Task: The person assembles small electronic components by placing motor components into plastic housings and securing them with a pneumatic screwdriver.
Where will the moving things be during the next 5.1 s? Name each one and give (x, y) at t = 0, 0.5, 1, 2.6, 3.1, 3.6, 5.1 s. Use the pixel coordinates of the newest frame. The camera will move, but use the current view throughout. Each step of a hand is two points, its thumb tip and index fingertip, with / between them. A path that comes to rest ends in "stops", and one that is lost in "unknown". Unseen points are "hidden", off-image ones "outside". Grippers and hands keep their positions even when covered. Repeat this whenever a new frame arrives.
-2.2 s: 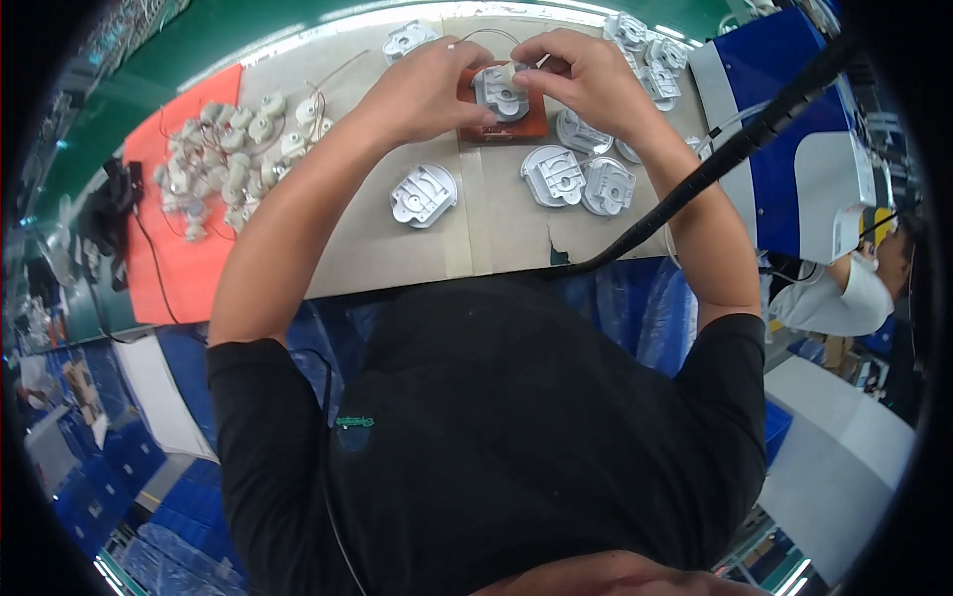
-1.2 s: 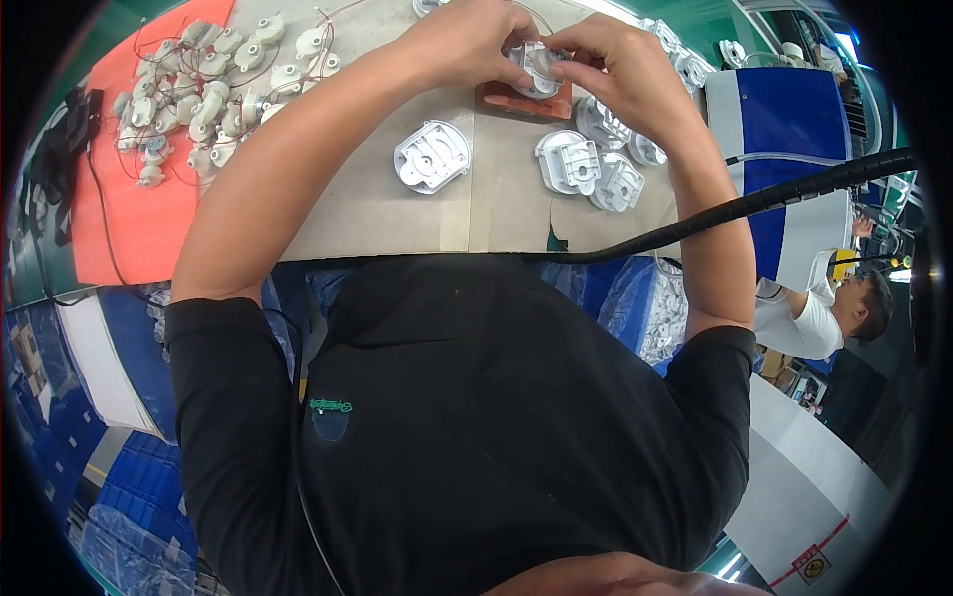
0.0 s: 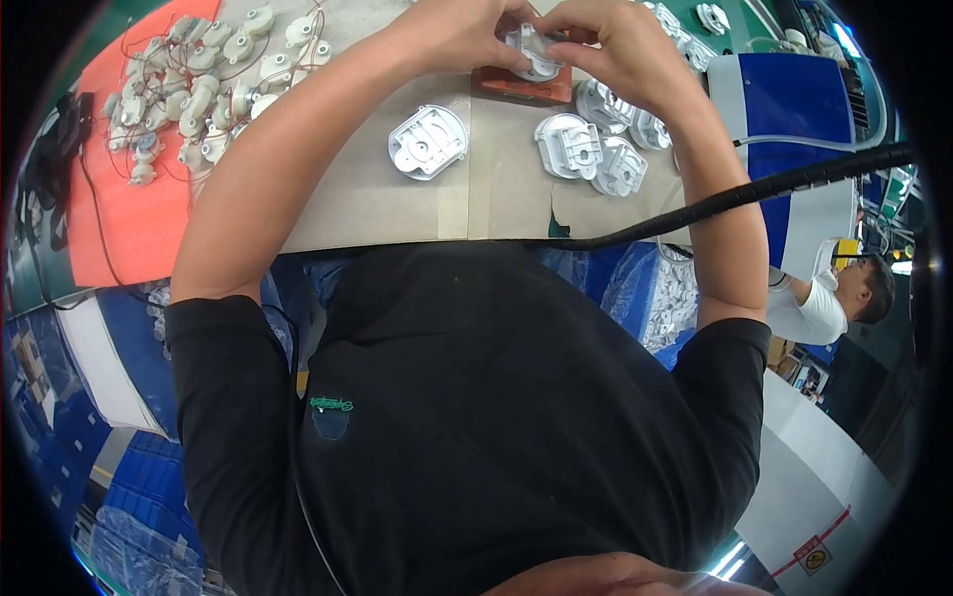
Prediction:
small white wired motor: (533, 43) (526, 51) (536, 41) (537, 44) (546, 45) (546, 46) (119, 354)
white plastic housing: (533, 60) (533, 60) (533, 60) (533, 60) (533, 60) (533, 60) (125, 334)
pneumatic screwdriver: hidden hidden (702, 9) hidden (588, 5) hidden hidden
left hand: (529, 63)/(523, 29) (503, 74)/(508, 37) (509, 63)/(513, 27) (512, 63)/(525, 28) (518, 67)/(526, 27) (521, 63)/(518, 33) (136, 358)/(129, 371)

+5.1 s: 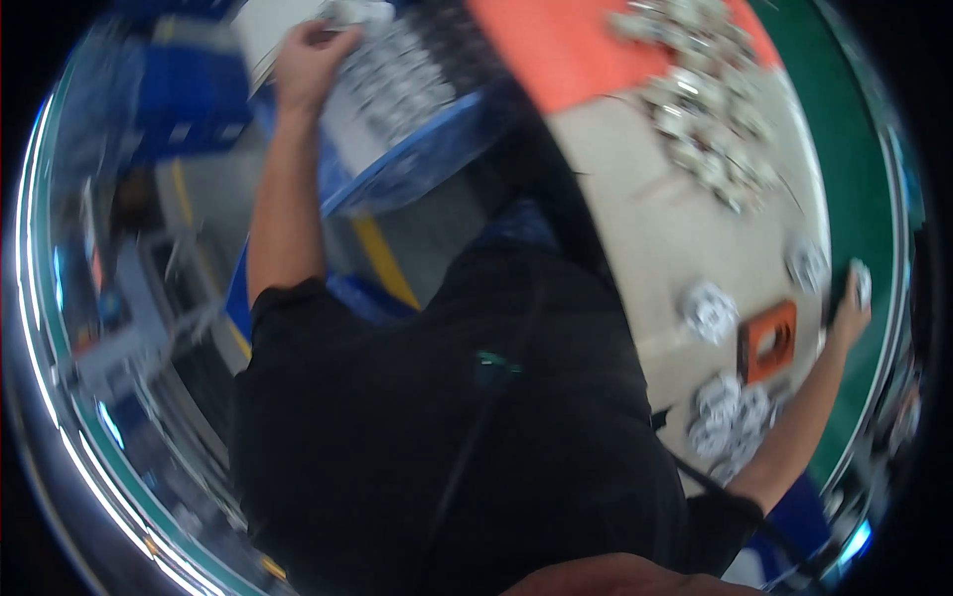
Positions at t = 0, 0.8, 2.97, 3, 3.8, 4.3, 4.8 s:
small white wired motor: (343, 13) (314, 116) (330, 128) (333, 127) (324, 105) (318, 96) (317, 99)
white plastic housing: (371, 15) (320, 116) (336, 129) (339, 130) (330, 106) (322, 97) (319, 101)
white plastic housing: (862, 285) (846, 367) (774, 330) stops
left hand: (350, 36)/(322, 31) (326, 114)/(309, 131) (333, 144)/(319, 125) (334, 141)/(321, 122) (329, 100)/(315, 110) (325, 87)/(308, 103) (325, 95)/(302, 111)
right hand: (848, 260)/(852, 266) (834, 373)/(844, 381) (823, 410)/(816, 385) (813, 416)/(816, 393) (788, 463)/(799, 455) (787, 465)/(798, 459) (795, 451)/(805, 443)

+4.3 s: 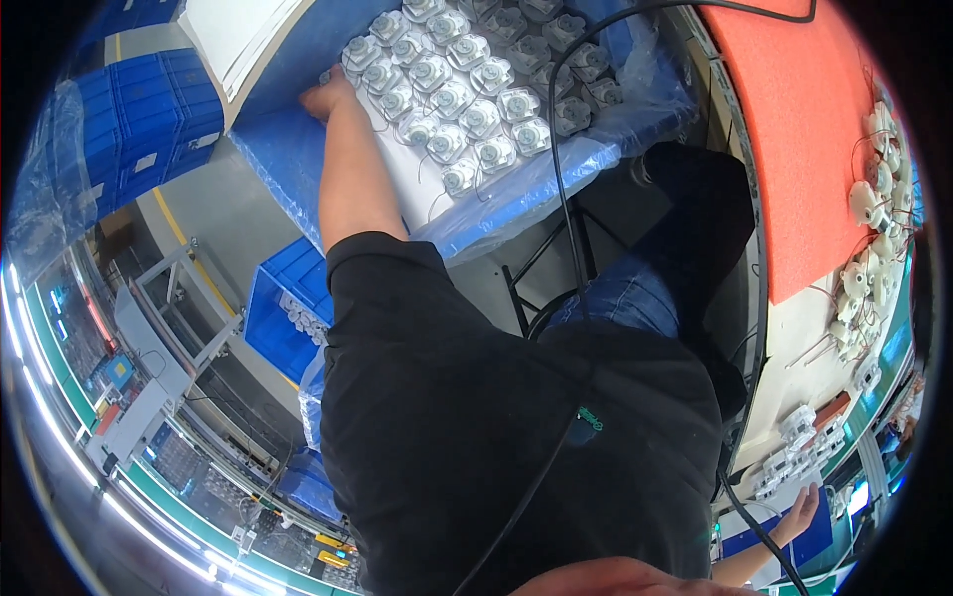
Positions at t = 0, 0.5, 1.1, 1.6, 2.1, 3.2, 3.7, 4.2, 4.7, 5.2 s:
small white wired motor: hidden hidden hidden hidden hidden (873, 309) (883, 340) hidden (838, 465) (837, 449)
left hand: (339, 66)/(317, 88) (342, 77)/(311, 100) (354, 70)/(352, 64) (339, 82)/(314, 81) (316, 94)/(297, 99) (843, 318)/(850, 317) (879, 354)/(887, 328) unknown
right hand: (806, 490)/(814, 483) (813, 480)/(822, 472) (812, 476)/(820, 468) (812, 476)/(819, 469) (807, 468)/(815, 461) (806, 470)/(817, 464) (812, 465)/(823, 457) (822, 463)/(834, 450) (829, 478)/(872, 447) (832, 460)/(848, 450)

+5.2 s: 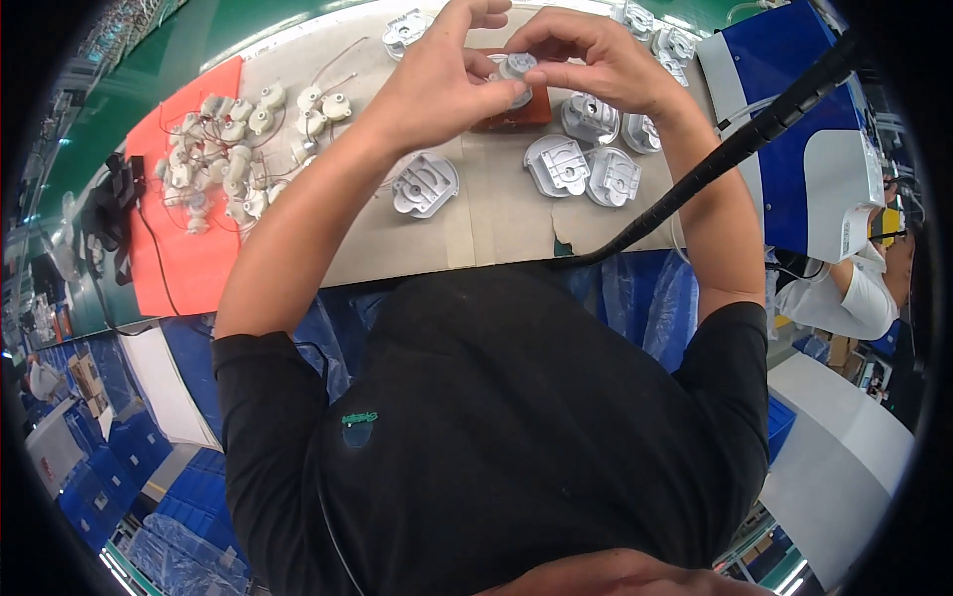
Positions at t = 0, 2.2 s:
left hand: (512, 79)/(492, 20) (487, 95)/(485, 61)

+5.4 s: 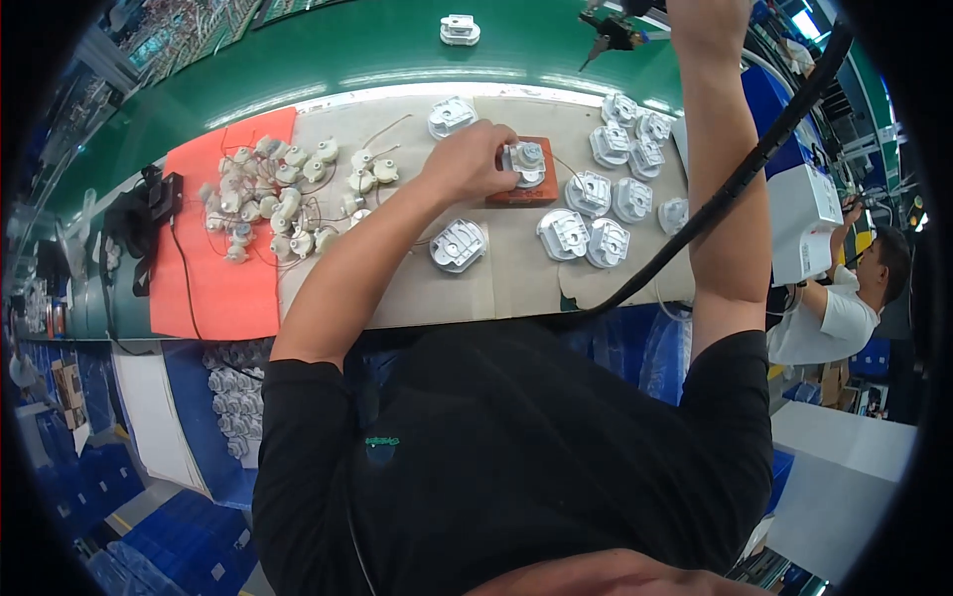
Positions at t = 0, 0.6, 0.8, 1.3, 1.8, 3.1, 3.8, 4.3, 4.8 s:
white plastic housing: (524, 165) (432, 186) (281, 256) (238, 455) (271, 459) hidden hidden hidden hidden
small white wired motor: (527, 153) (412, 187) (252, 274) (234, 465) (269, 462) hidden hidden hidden hidden
white plastic housing: (460, 30) (460, 30) (460, 30) (467, 38) (600, 50) (517, 164) stops
small white wired motor: (386, 171) (386, 171) (386, 171) (386, 171) (386, 171) (386, 171) (386, 171) (389, 155) (510, 136)
left hand: (510, 172)/(509, 146) (406, 215)/(400, 170) (263, 297)/(234, 252) (239, 462)/(238, 468) (271, 450)/(282, 467) (175, 428)/(171, 430) (314, 205)/(306, 174) (391, 160)/(397, 135) (501, 155)/(512, 118)
right hand: outside (478, 73)/(495, 38) (435, 55)/(455, 16) (502, 34)/(499, 19) (628, 55)/(626, 32) (550, 167)/(506, 151) (545, 155)/(497, 142) (550, 149)/(526, 121) (526, 118)/(500, 121)

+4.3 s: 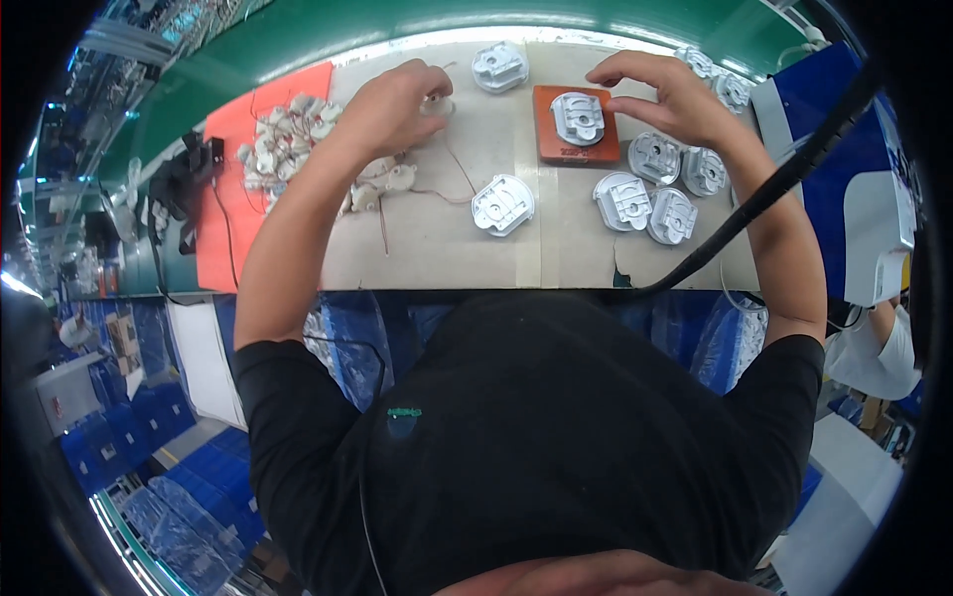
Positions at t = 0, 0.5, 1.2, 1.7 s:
small white wired motor: (436, 106) (566, 91) (586, 112) (585, 110)
left hand: (438, 111)/(445, 85) (555, 113)/(563, 72) (575, 134)/(573, 95) (578, 130)/(576, 97)
right hand: (617, 107)/(590, 73) (583, 72)/(555, 73) (606, 116)/(593, 91) (605, 114)/(591, 90)

